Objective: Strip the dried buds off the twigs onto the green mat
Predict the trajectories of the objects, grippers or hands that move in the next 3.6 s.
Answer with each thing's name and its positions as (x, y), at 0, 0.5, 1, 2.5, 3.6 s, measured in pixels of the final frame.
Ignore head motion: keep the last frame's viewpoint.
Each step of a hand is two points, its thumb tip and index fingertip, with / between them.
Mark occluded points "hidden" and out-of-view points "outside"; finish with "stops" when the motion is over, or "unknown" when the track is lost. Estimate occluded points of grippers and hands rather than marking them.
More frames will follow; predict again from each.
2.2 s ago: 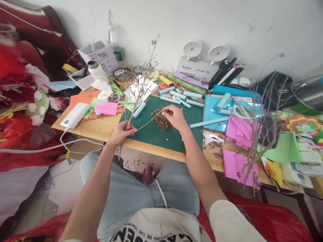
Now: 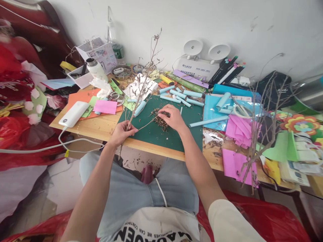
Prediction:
dried branching twig with buds: (137, 103) (139, 103) (145, 103) (155, 106) (153, 107)
left hand: (138, 131)/(130, 130) (139, 131)/(131, 130) (143, 129)/(137, 131) (147, 120)/(144, 127) (143, 121)/(140, 127)
right hand: (159, 114)/(158, 114) (160, 113)/(158, 116) (168, 106)/(165, 109) (167, 104)/(166, 108) (163, 109)/(162, 105)

